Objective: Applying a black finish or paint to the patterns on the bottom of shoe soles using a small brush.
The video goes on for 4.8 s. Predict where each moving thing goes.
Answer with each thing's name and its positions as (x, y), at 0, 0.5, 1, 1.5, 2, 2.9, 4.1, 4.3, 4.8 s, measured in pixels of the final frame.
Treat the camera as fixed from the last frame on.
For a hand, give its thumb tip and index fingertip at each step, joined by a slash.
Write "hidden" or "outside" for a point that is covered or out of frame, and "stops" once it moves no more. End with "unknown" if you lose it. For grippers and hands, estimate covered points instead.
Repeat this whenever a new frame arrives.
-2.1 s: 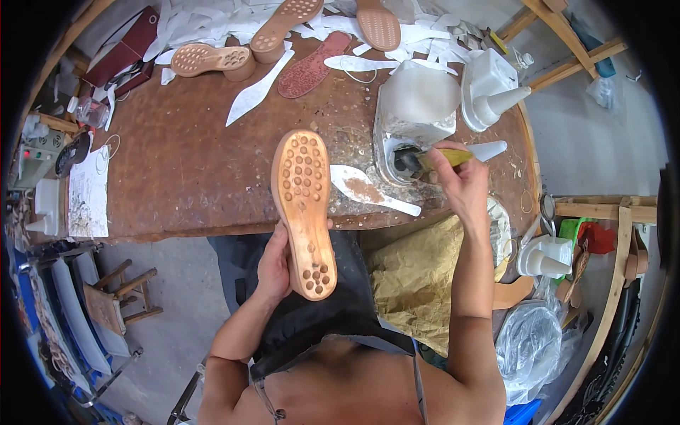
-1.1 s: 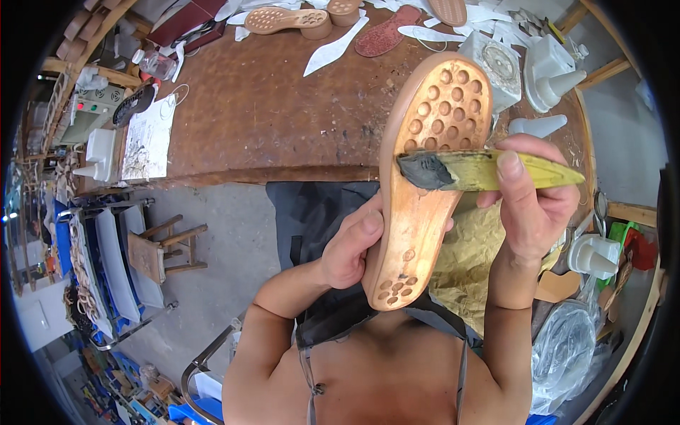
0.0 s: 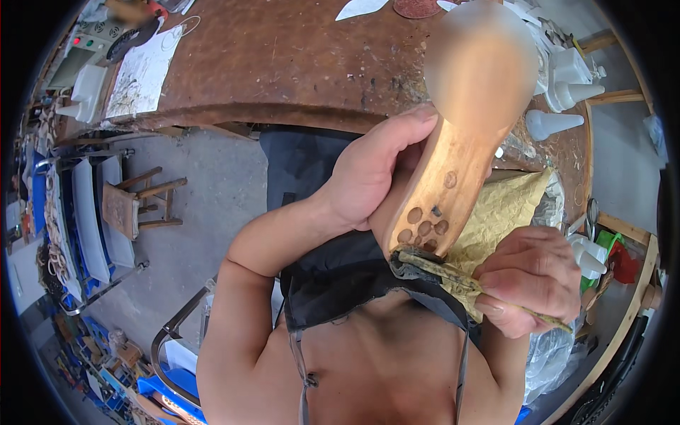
yellow-handled brush: (476, 287) (474, 274) (516, 156) (530, 127) (552, 118) (546, 138) (542, 125) (536, 116) (516, 104)
tan heeled shoe sole: (457, 143) (449, 171) (414, 157) (321, 109) hidden hidden hidden hidden hidden
tan heeled shoe sole: outside outside outside outside outside outside (327, 87) (356, 59) (363, 26)
left hand: (427, 110)/(478, 126) (426, 132)/(464, 149) (385, 111)/(421, 130) (327, 179)/(303, 101) unknown
right hand: (465, 299)/(487, 281) (459, 290)/(471, 260) (517, 168)/(510, 150) (540, 126)/(536, 120) (567, 120)/(561, 113) (553, 136)/(549, 131) (546, 122)/(543, 116) (537, 112)/(535, 110) (516, 102)/(519, 100)

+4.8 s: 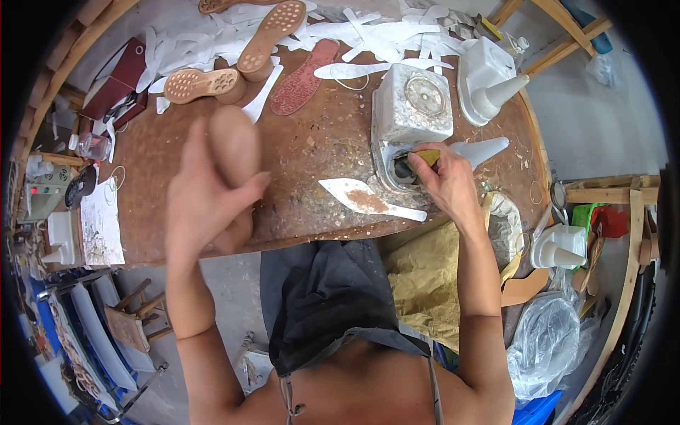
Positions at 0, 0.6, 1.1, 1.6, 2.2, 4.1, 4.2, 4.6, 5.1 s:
yellow-handled brush: (421, 160) (430, 166) (424, 235) (453, 232) (392, 329) (420, 159) (434, 163) (453, 185) (339, 347)
tan heeled shoe sole: (234, 170) (287, 217) (305, 257) (316, 303) (320, 291) (296, 200) (296, 198) (291, 209) (305, 295)
left hand: (256, 181)/(196, 121) (316, 268)/(239, 207) (319, 344)/(301, 266) (205, 374)/(261, 310) (195, 326)/(272, 285) (319, 252)/(244, 212) (319, 251)/(247, 214) (325, 268)/(240, 234) (226, 277)/(318, 292)
right hand: (419, 160)/(423, 153) (432, 162)/(435, 159) (439, 225)/(442, 204) (477, 222)/(477, 197) (393, 330)/(417, 316) (418, 155)/(423, 150) (430, 158)/(433, 154) (452, 177)/(452, 172) (350, 346)/(352, 324)

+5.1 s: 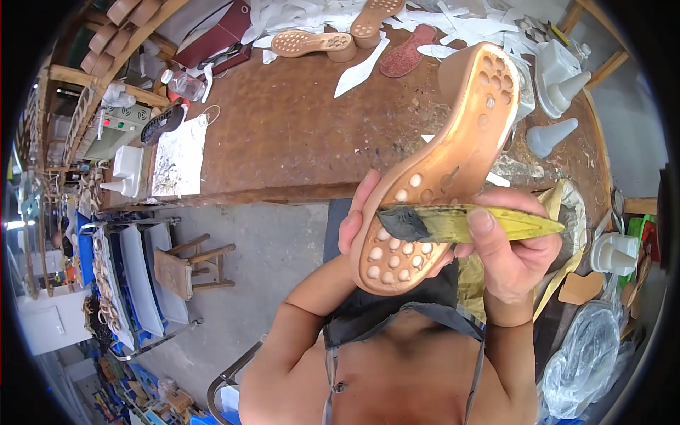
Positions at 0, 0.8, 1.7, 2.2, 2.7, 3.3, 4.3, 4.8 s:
yellow-handled brush: (467, 223) (420, 327) (443, 333) (478, 200) (434, 237) (493, 227) (527, 143) (533, 179)
tan heeled shoe sole: (441, 172) (428, 241) (435, 281) (393, 225) (397, 218) (399, 196) (408, 169) (447, 183)
left hand: (347, 175)/(441, 190) (352, 280)/(389, 188) (409, 337)/(411, 231) (315, 189)/(396, 143) (312, 177)/(414, 142) (334, 157)/(406, 133) (385, 176)/(417, 170) (411, 191)/(454, 188)
right hand: (477, 223)/(485, 194) (424, 328)/(440, 316) (441, 342)/(450, 323) (494, 198)/(496, 175) (430, 239)/(438, 216) (498, 223)/(500, 210) (525, 135)/(527, 135) (551, 164)/(541, 155)

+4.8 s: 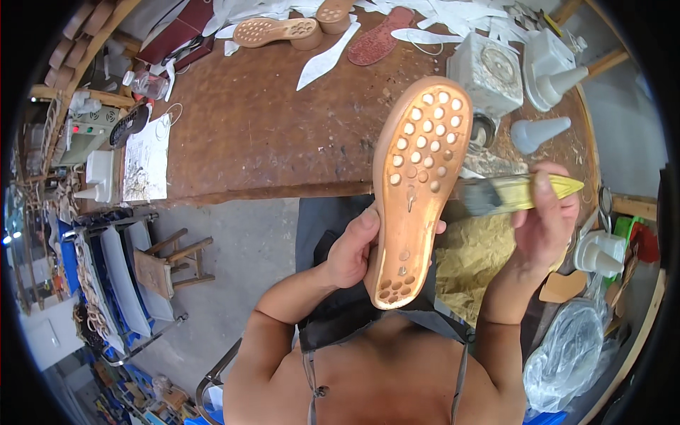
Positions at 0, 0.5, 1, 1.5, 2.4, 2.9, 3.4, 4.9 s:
yellow-handled brush: (518, 192) (470, 288) (422, 344) (386, 372) (382, 379) (376, 385) (425, 333) (544, 175)
tan heeled shoe sole: (416, 193) (426, 223) (384, 245) (373, 251) (392, 264) (392, 285) (386, 278) hidden
left hand: (373, 206)/(426, 197) (368, 254)/(429, 234) (326, 251)/(411, 227) (320, 224)/(400, 212) (358, 222)/(419, 224) (376, 246)/(418, 251) (387, 221)/(411, 245) unknown
right hand: (542, 178)/(531, 166) (475, 290)/(490, 266) (426, 348)/(443, 336) (387, 377)/(395, 369) (374, 381)/(387, 365) (364, 395)/(363, 383) (415, 360)/(404, 338) (549, 169)/(546, 161)

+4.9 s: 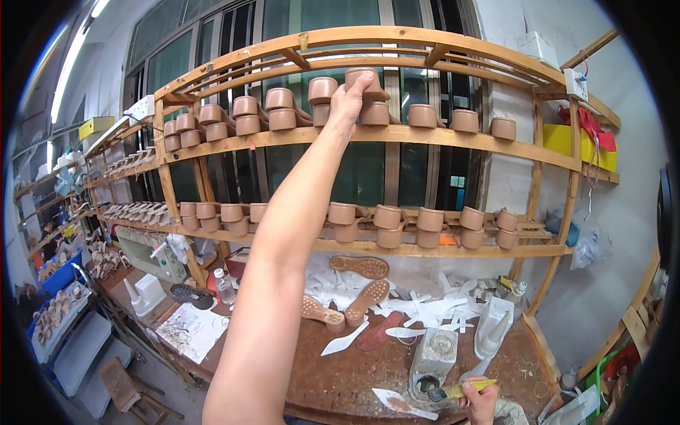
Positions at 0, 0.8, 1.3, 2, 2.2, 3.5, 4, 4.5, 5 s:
yellow-handled brush: (463, 390) (454, 395) (448, 381) (448, 378) (444, 379) (434, 382) outside outside outside
tan heeled shoe sole: (367, 301) (369, 301) (341, 364) (349, 346) (351, 369) (358, 419) (357, 415) (352, 412) (352, 410)
left hand: (371, 75)/(367, 80) (366, 311)/(360, 312) (326, 381)/(332, 368) (357, 370)/(332, 326) (355, 394)/(324, 352) (287, 409)/(342, 419) (314, 411)/(353, 422) (316, 404)/(367, 414) (321, 404)/(365, 413)
right hand: (465, 385)/(465, 382) (458, 391)/(459, 389) (446, 379)/(448, 378) (446, 375)/(449, 375) (443, 376)/(446, 376) (446, 373)/(447, 366) outside/(409, 419) outside outside

